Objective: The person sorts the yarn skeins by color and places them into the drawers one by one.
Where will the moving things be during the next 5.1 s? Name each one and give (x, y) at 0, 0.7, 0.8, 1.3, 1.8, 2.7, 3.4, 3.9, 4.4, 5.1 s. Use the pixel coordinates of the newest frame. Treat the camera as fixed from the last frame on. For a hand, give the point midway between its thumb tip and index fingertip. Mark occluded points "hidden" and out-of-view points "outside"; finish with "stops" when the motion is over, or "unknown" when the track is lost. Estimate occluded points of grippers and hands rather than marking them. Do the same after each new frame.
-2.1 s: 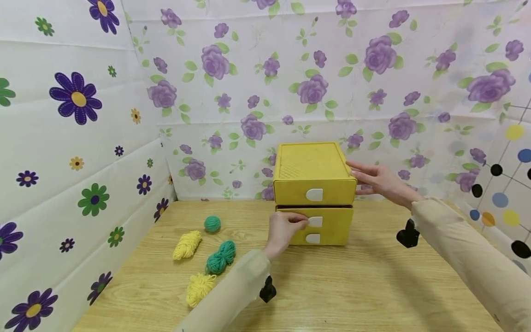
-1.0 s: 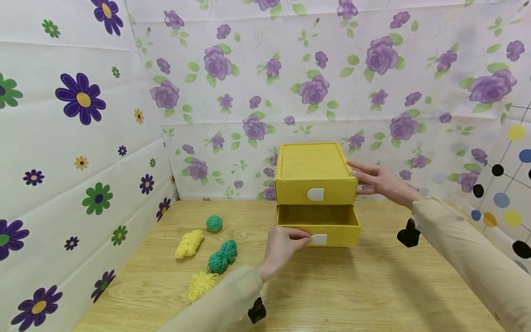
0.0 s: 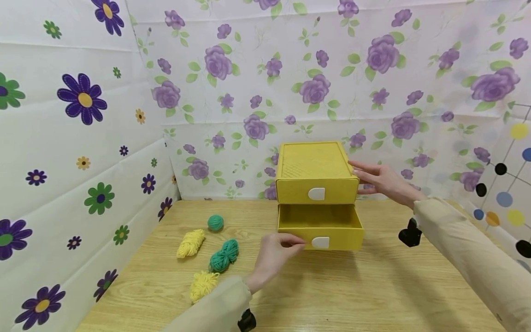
green yarn skein: (224, 256) (224, 256) (224, 256) (224, 256) (224, 256) (224, 256) (225, 245) (234, 234) (248, 223) (260, 215)
left hand: (301, 242) (264, 228) (258, 227) (233, 223) (228, 235) (224, 249) (223, 239) (230, 228) (243, 218) (257, 208)

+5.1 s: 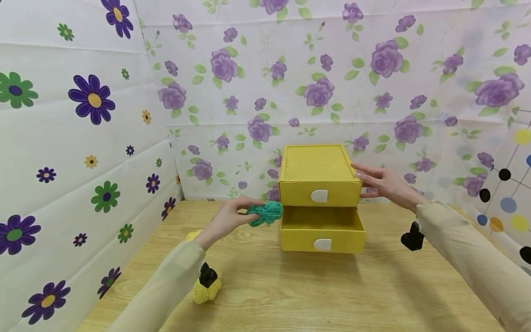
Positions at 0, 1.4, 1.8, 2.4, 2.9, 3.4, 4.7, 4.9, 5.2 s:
green yarn skein: (265, 214) (328, 210) (337, 210) (347, 219) (345, 219) stops
left hand: (260, 209) (320, 205) (328, 205) (332, 207) (333, 207) (338, 212) (293, 191) (278, 184) (260, 180)

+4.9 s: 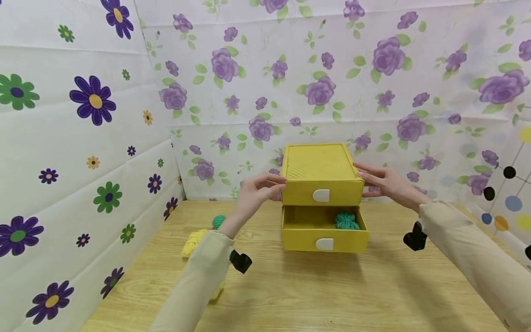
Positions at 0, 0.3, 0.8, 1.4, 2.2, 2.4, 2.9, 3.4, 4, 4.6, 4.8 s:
round green yarn ball: (219, 222) (219, 222) (219, 222) (219, 222) (219, 222) (219, 222) (221, 221) (221, 222) (222, 215) (226, 210) (231, 206)
left hand: (280, 184) (262, 180) (237, 186) (223, 198) (218, 212) (218, 214) (218, 217) (220, 218) (220, 211) (223, 205) (228, 202)

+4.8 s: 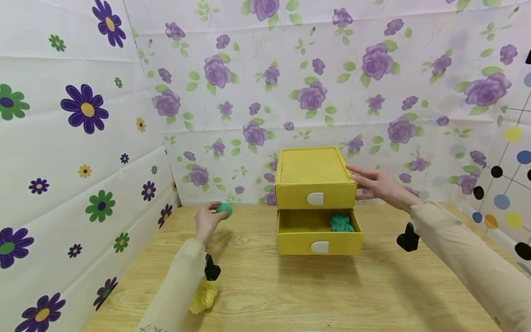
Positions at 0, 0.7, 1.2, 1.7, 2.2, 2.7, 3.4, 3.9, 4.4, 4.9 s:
round green yarn ball: (224, 210) (249, 215) (260, 214) (286, 213) (294, 214) (327, 226) stops
left hand: (223, 206) (247, 211) (258, 210) (283, 209) (291, 209) (293, 209) (301, 219) (303, 234) (307, 246) (308, 245)

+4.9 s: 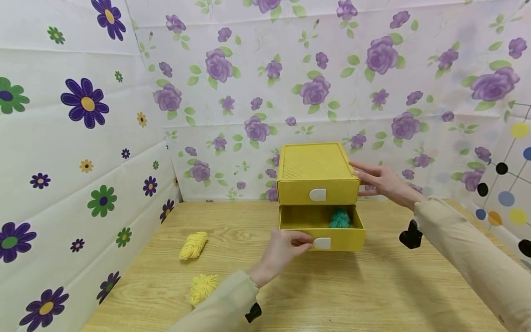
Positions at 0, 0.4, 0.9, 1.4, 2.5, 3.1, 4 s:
yellow middle drawer: (322, 235) (322, 236) (320, 232) (318, 224) (317, 217) stops
left hand: (310, 241) (310, 241) (309, 236) (308, 224) (305, 218) (304, 232) (308, 235)

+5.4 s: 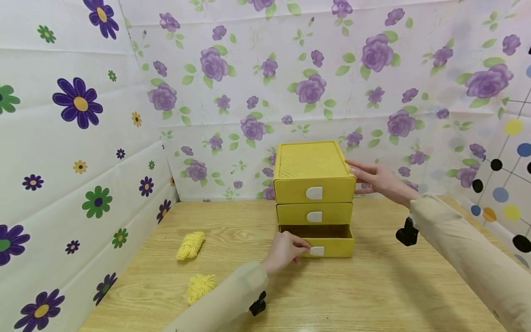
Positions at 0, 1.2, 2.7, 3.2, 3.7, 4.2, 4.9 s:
left hand: (306, 247) (309, 261) (239, 219) (204, 214) (190, 225) (190, 239) (186, 240)

